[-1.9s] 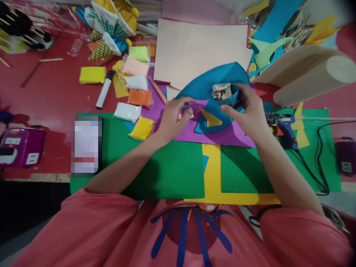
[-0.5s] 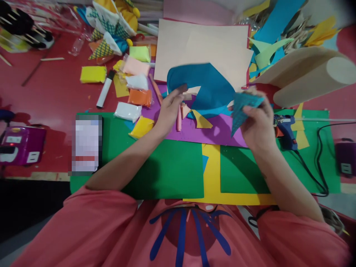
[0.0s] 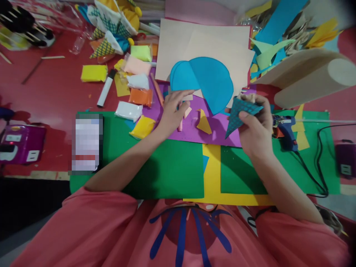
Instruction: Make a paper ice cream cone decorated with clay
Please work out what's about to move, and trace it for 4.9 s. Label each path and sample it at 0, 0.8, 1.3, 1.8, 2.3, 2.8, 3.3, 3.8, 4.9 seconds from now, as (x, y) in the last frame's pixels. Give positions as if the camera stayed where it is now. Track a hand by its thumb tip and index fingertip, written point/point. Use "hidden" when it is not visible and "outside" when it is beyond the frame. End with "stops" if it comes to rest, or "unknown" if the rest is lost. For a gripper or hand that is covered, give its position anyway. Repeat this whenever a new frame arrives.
blue crosshatched paper cone: (240, 113) (202, 122) (202, 127) (202, 130) (201, 130) (198, 128) (198, 131) (201, 131) (196, 123)
crumpled tissue wad: (249, 98) (210, 114) (209, 121) hidden hidden hidden hidden hidden (194, 124)
left hand: (189, 97)/(193, 93) (206, 135)/(209, 115) (213, 138)/(210, 120) (213, 138)/(202, 128) (207, 136)/(203, 126) (202, 134)/(201, 125) (198, 132)/(200, 124) (197, 134)/(201, 126) (207, 127)/(199, 121)
right hand: (238, 113)/(251, 101) (215, 134)/(217, 106) (215, 138)/(208, 121) (202, 144)/(196, 137) (203, 143)/(199, 137) (201, 146)/(194, 141) (204, 144)/(196, 134) (201, 144)/(198, 137) (223, 132)/(216, 120)

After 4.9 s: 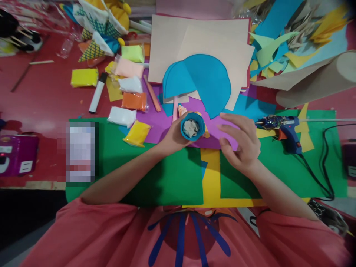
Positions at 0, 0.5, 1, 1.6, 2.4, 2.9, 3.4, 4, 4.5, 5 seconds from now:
blue crosshatched paper cone: (192, 127) (198, 126) (165, 162) (165, 162) (165, 162) (165, 162) (165, 162) (165, 162) (184, 145) (196, 125)
beige tissue roll: (319, 82) hidden hidden (253, 147) (247, 143) (293, 74) (283, 69) stops
beige tissue sheet: hidden hidden hidden (213, 145) (201, 143) (184, 131) (185, 143) (243, 135) (242, 125) (233, 110)
crumpled tissue wad: (191, 128) hidden hidden hidden hidden hidden hidden hidden hidden (197, 123)
left hand: (205, 131)/(196, 125) (198, 133)/(199, 121) (211, 132)/(208, 96) (217, 127)/(205, 130) (210, 124)/(193, 122) (188, 107)/(178, 104) (192, 124)/(189, 119) (148, 147)/(173, 144) (173, 145)/(183, 135) (188, 134)/(193, 123)

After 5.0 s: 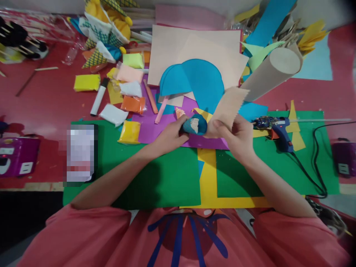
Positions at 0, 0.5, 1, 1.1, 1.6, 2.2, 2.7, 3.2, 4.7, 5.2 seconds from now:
blue crosshatched paper cone: (193, 125) (192, 128) (196, 130) (196, 129) (193, 128) (192, 129) (189, 130) (191, 136) (193, 133) (194, 138)
beige tissue sheet: (226, 111) (203, 116) (208, 119) (208, 119) (203, 120) (205, 123) (198, 122) (199, 127) (202, 132) (202, 138)
left hand: (186, 135)/(191, 124) (189, 136)/(191, 121) (193, 139)/(192, 123) (192, 137)/(192, 123) (188, 136)/(190, 120) (187, 136)/(191, 123) (186, 136)/(189, 122) (190, 141)/(192, 127) (191, 141)/(196, 123) (193, 142)/(197, 130)
right hand: (214, 119)/(218, 128) (203, 137)/(199, 134) (204, 135)/(204, 142) (206, 134)/(205, 143) (204, 133)/(210, 142) (204, 132)/(215, 144) (199, 140)/(203, 142) (204, 135)/(201, 136) (197, 142)/(196, 142) (200, 139)/(202, 139)

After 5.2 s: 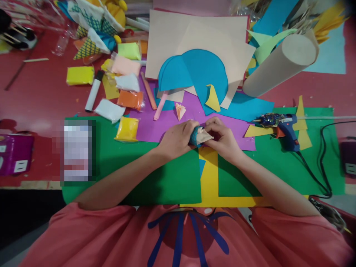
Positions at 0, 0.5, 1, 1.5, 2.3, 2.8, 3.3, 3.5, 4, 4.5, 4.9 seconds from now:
blue crosshatched paper cone: (195, 136) (193, 132) (194, 134) (190, 134) (190, 125) (189, 131) (189, 135) (189, 135) (189, 132) (190, 130) (191, 127)
beige tissue sheet: (204, 136) (195, 131) (200, 132) (192, 131) (189, 123) (189, 130) (192, 133) (192, 133) (192, 131) (191, 130) (193, 127)
left hand: (194, 139)/(198, 127) (193, 137)/(195, 121) (192, 136)/(199, 125) (189, 136)/(192, 124) (188, 132)/(193, 117) (185, 135)/(190, 121) (187, 134)/(192, 127) (186, 135)/(191, 127) (188, 136)/(191, 122) (189, 137)/(192, 120) (192, 138)/(193, 119)
right hand: (201, 136)/(203, 137) (199, 139)/(195, 137) (203, 137)/(194, 133) (198, 149)/(187, 138) (199, 142)/(186, 130) (198, 145)/(187, 134) (195, 145)/(191, 139) (193, 148)/(189, 139) (193, 151)/(187, 139) (196, 148)/(190, 139) (201, 143)/(194, 135)

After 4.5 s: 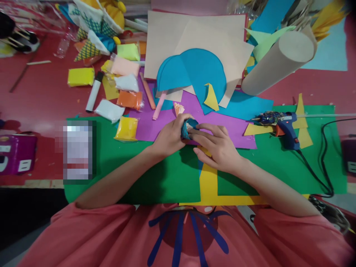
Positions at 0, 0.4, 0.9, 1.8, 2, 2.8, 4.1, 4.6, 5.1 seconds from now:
blue crosshatched paper cone: (189, 130) (189, 127) (190, 133) (193, 138) (190, 136) (190, 135) (193, 141) (188, 137) (189, 135)
beige tissue sheet: (189, 129) (191, 126) (193, 133) (198, 132) (198, 132) (197, 136) hidden (188, 133) (189, 133)
left hand: (188, 137)/(191, 119) (191, 137)/(192, 118) (192, 141)/(194, 122) (193, 143)/(197, 130) (193, 140)/(195, 128) (193, 139)/(194, 125) (193, 145)/(200, 133) (189, 138)/(191, 124) (191, 139)/(195, 127)
right hand: (194, 147)/(188, 138) (199, 142)/(192, 134) (199, 146)/(188, 132) (198, 142)/(191, 143) (202, 134)/(201, 135) (197, 139)/(194, 135) (202, 144)/(194, 144) (192, 153)/(185, 138) (189, 158)/(183, 143)

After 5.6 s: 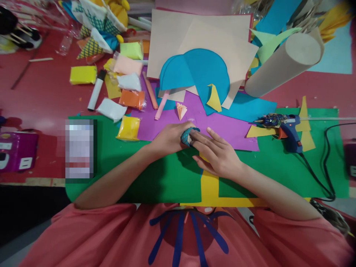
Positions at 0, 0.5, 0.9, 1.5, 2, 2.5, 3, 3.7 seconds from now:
blue crosshatched paper cone: (189, 137) (190, 136) (195, 138) (196, 141) (197, 126) (206, 120) (207, 120) (205, 131)
beige tissue sheet: (190, 138) (191, 134) (195, 135) (198, 140) (198, 125) hidden hidden (205, 130)
left hand: (192, 139)/(190, 135) (190, 138)/(192, 133) (198, 148)/(200, 131) (204, 152)/(204, 134) (196, 129)/(199, 121) (197, 115)/(207, 107) (198, 118)/(211, 110) (206, 138)/(209, 121)
right hand: (193, 156)/(187, 143) (195, 155)/(188, 145) (201, 154)/(192, 143) (208, 157)/(198, 142) (198, 123)/(205, 121) (209, 119)/(213, 128) (206, 122)/(204, 106) (202, 125)/(199, 110)

